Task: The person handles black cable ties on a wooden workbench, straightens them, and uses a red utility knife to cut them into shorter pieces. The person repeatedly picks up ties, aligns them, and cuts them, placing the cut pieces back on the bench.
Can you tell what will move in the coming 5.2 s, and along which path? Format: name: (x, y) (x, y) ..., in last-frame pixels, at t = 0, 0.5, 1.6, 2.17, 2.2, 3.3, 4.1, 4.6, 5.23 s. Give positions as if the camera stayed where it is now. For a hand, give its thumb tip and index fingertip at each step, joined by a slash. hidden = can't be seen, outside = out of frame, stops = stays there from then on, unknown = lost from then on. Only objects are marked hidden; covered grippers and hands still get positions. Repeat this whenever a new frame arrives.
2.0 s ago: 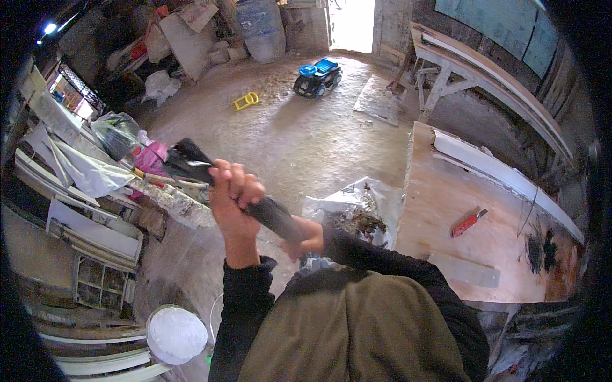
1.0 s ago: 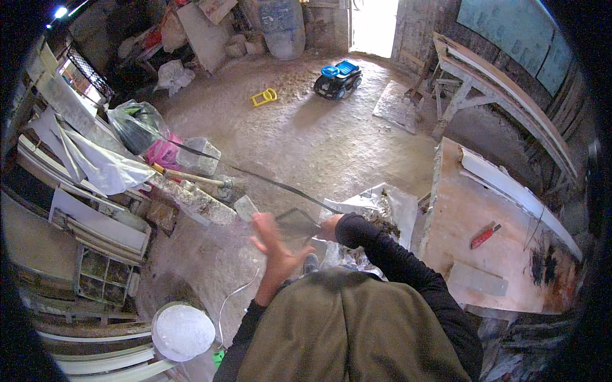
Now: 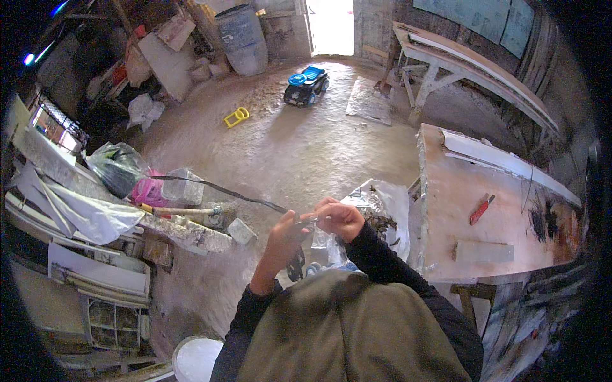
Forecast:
bundle of black straps: (297, 239) (308, 233) (283, 239) (287, 224) (287, 223) (307, 242) (254, 233) (362, 221) (423, 223)
red utility knife: (481, 209) (481, 209) (482, 204) (433, 207) (427, 213) (345, 237) (464, 216) (440, 251) (469, 253)
left hand: (307, 227)/(307, 222) (316, 229)/(313, 226) (286, 227)/(283, 228) (297, 214)/(302, 208) (296, 214)/(301, 208) (301, 233)/(301, 230) (262, 238)/(261, 235) (377, 211)/(374, 221) (431, 236)/(428, 223)
right hand: (320, 228)/(315, 221) (327, 229)/(319, 217) (465, 208)/(475, 205) (439, 203)/(431, 200) (426, 209)/(417, 204) (336, 253)/(339, 246) (456, 228)/(456, 228) (410, 263)/(411, 259) (433, 259)/(430, 255)

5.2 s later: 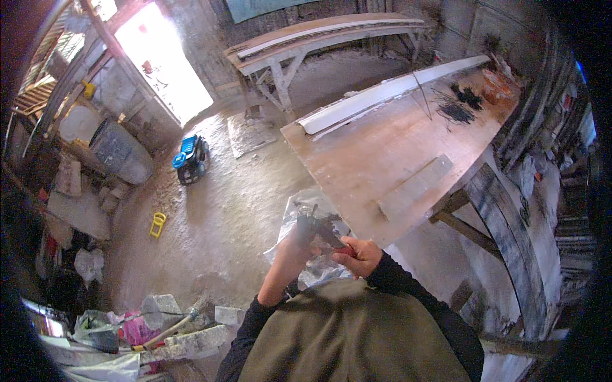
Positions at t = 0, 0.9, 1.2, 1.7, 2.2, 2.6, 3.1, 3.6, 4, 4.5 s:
bundle of black straps: (303, 234) (398, 261) (456, 265) (498, 282) (503, 219) (514, 184) (508, 175) (510, 169) (489, 168) (501, 144)
red utility knife: (339, 246) (416, 292) (470, 287) (506, 302) (531, 260) (530, 209) (523, 192) (525, 179) (546, 154) (520, 152)
left hand: (317, 240)/(311, 229) (393, 275)/(399, 260) (454, 276)/(455, 266) (499, 287)/(496, 282) (509, 220)/(500, 220) (518, 188)/(512, 180) (513, 177)/(507, 172) (513, 175)/(516, 169) (490, 168)/(487, 161) (504, 139)/(493, 136)
right hand: (335, 258)/(336, 252) (406, 298)/(409, 293) (465, 293)/(465, 287) (506, 308)/(500, 308) (531, 262)/(527, 265) (531, 210)/(525, 213) (524, 193)/(517, 193) (525, 182)/(520, 181) (544, 155)/(543, 160) (524, 155)/(518, 158)

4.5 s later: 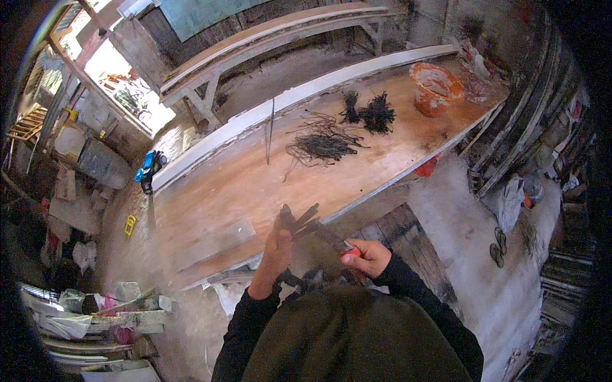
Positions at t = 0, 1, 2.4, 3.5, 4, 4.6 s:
bundle of black straps: (287, 232) (232, 198) (217, 197) (214, 180) (225, 185) (226, 186)
red utility knife: (347, 249) (283, 209) (310, 142) (264, 176) stops
left hand: (283, 228)/(287, 213) (239, 195)/(233, 190) (235, 190)/(227, 189) (226, 173)/(224, 167) (239, 180)/(234, 176) (241, 185)/(242, 180)
right hand: (342, 261)/(339, 257) (275, 217)/(286, 217) (310, 148)/(310, 152) (262, 182)/(265, 187) stops

